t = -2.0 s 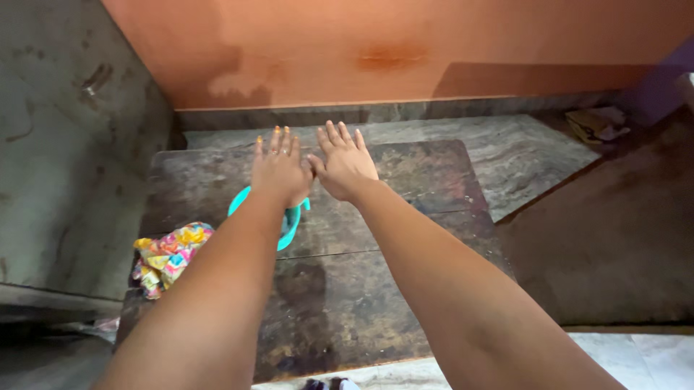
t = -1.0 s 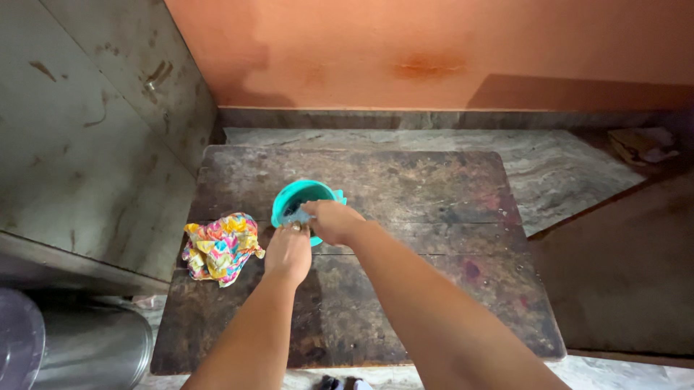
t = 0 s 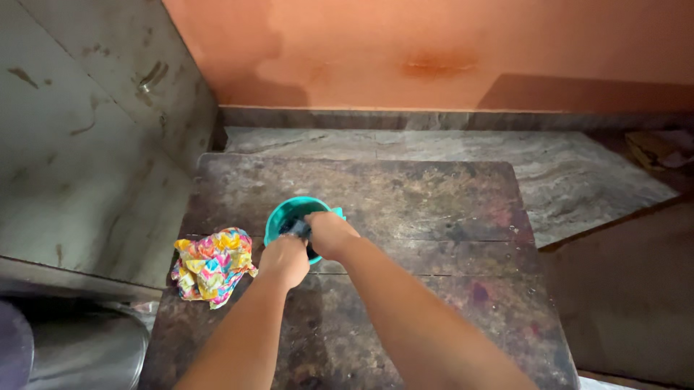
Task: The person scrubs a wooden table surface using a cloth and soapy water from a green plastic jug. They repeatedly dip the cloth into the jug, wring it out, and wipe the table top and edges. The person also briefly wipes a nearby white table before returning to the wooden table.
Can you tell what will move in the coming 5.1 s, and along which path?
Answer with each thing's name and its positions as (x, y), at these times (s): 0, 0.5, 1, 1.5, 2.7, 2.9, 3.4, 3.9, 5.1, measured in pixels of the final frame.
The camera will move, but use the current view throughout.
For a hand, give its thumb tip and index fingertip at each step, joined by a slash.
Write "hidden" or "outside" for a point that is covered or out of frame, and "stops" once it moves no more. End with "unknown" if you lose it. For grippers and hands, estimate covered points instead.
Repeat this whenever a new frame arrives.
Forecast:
grey and black cloth: (299, 229) (297, 223) hidden hidden hidden hidden (301, 215) (298, 219) (304, 197)
left hand: (302, 247)/(300, 250) (309, 241)/(308, 236) (294, 218)/(301, 220) (280, 209)/(290, 228) (290, 224)/(296, 228) (285, 227)/(296, 222) (285, 213)/(301, 209) (290, 207)/(302, 199) (286, 210)/(295, 210)
right hand: (319, 238)/(309, 221) (314, 233)/(308, 231) (300, 249)/(301, 247) (289, 244)/(290, 242) (298, 248)/(296, 244) (301, 243)/(292, 232) (285, 213)/(299, 210) (296, 217)/(286, 207) (293, 181)/(297, 207)

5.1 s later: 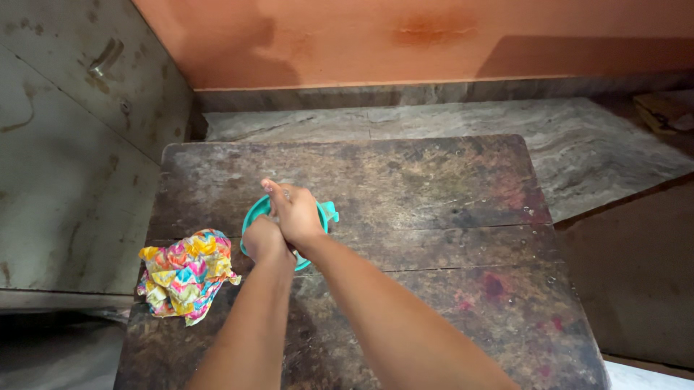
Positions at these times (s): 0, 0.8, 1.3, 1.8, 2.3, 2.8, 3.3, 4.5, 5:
grey and black cloth: (284, 198) (283, 196) (284, 195) (278, 195) (280, 201) (265, 208) (307, 167) (412, 203) (427, 225)
left hand: (264, 215)/(275, 214) (262, 217)/(275, 214) (263, 218)/(273, 214) (261, 216)/(271, 213) (269, 200)/(285, 198) (258, 199)/(272, 190) (303, 169)/(287, 159) (404, 204)/(396, 187) (405, 214)/(404, 200)
right hand: (267, 183)/(275, 212) (263, 180)/(269, 204) (263, 179)/(271, 203) (257, 184)/(263, 196) (258, 199)/(268, 208) (264, 216)/(255, 212) (322, 171)/(323, 146) (431, 203)/(430, 191) (432, 203)/(444, 203)

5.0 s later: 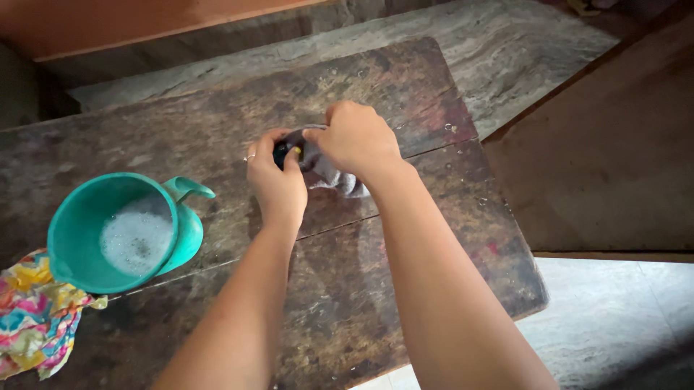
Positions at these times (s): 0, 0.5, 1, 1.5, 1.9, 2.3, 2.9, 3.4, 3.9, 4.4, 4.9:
grey and black cloth: (318, 164) (303, 147) (308, 144) (328, 185) (347, 184) (343, 170) (318, 134) (314, 124) (314, 126) (318, 125) (320, 112)
left hand: (292, 154)/(287, 137) (265, 150)/(288, 160) (267, 120)/(270, 122) (299, 199)/(289, 194) (313, 225)/(290, 192) (316, 217)/(297, 184) (286, 153)/(267, 127) (275, 122)/(266, 101) (275, 120)/(265, 94) stops
right hand: (313, 136)/(332, 133) (295, 79)/(296, 99) (329, 102)/(348, 84) (354, 177)/(358, 163) (317, 203)/(317, 166) (312, 168)/(311, 139) (287, 131)/(287, 103) (282, 118)/(283, 93) (279, 117)/(279, 89) (285, 124)/(282, 96) (281, 100)/(298, 68)

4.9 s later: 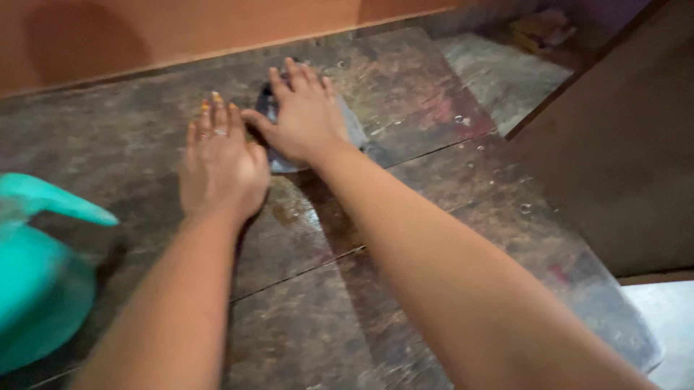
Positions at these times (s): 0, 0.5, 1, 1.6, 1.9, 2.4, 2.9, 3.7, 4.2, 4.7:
grey and black cloth: (309, 125) (343, 95) (333, 119) (335, 111) (349, 95) (327, 89) (298, 83) (309, 83) (366, 83) (326, 108)
left hand: (250, 141)/(228, 100) (255, 139)/(237, 100) (259, 135)/(240, 96) (259, 133)/(242, 94) (260, 132)/(242, 93) (231, 103)/(204, 68) (221, 91)/(198, 68) (237, 109)/(223, 73) (234, 97)/(222, 69) (229, 102)/(226, 76)
right hand: (254, 109)/(274, 69) (308, 78)/(310, 46) (306, 118)/(284, 84) (309, 108)/(288, 75) (317, 80)/(311, 47) (285, 65)/(304, 30) (265, 76)/(260, 61) (271, 71)/(266, 41) (338, 64)/(353, 40) (295, 94)/(299, 63)

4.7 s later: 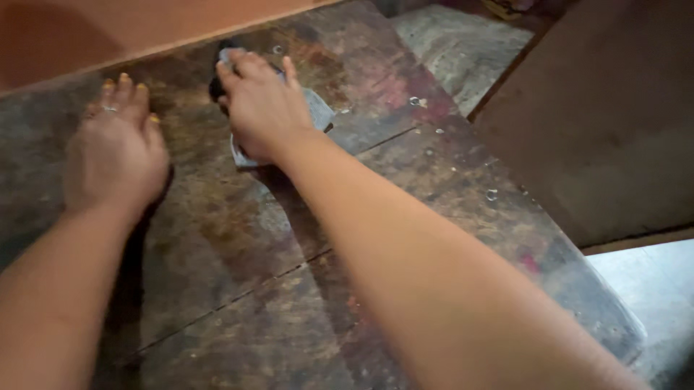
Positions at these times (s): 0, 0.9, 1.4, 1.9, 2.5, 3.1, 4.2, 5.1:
grey and black cloth: (269, 110) (378, 162) (398, 152) (357, 112) (366, 127) (353, 146) (377, 227) (524, 207)
left hand: (150, 119)/(142, 88) (278, 136)/(269, 102) (278, 127)/(264, 97) (287, 134)/(263, 91) (281, 140)/(270, 98) (263, 160)/(238, 126) (286, 190)/(264, 127) (294, 197)/(265, 138)
right hand: (229, 99)/(228, 63) (344, 157)/(336, 119) (352, 140)/(371, 104) (303, 102)/(311, 59) (311, 119)/(323, 83) (302, 168)/(297, 139) (330, 266)/(311, 228) (497, 202)/(514, 162)

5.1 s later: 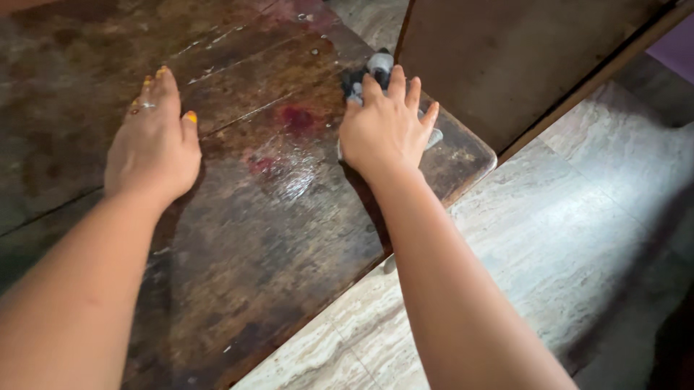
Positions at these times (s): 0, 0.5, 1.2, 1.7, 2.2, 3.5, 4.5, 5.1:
grey and black cloth: (382, 108) (259, 180) (336, 118) (326, 130) (280, 242) (232, 357) (123, 373) (53, 347)
left hand: (188, 115)/(159, 69) (195, 141)/(183, 91) (203, 172)/(179, 128) (170, 182)/(180, 154) (202, 232)/(192, 220) (135, 315)/(152, 262) outside outside
right hand: (353, 103)/(368, 73) (208, 209)/(205, 173) (302, 120)/(316, 81) (296, 130)/(294, 101) (250, 276)/(230, 238) outside/(206, 371) outside/(107, 376) (2, 373)/outside

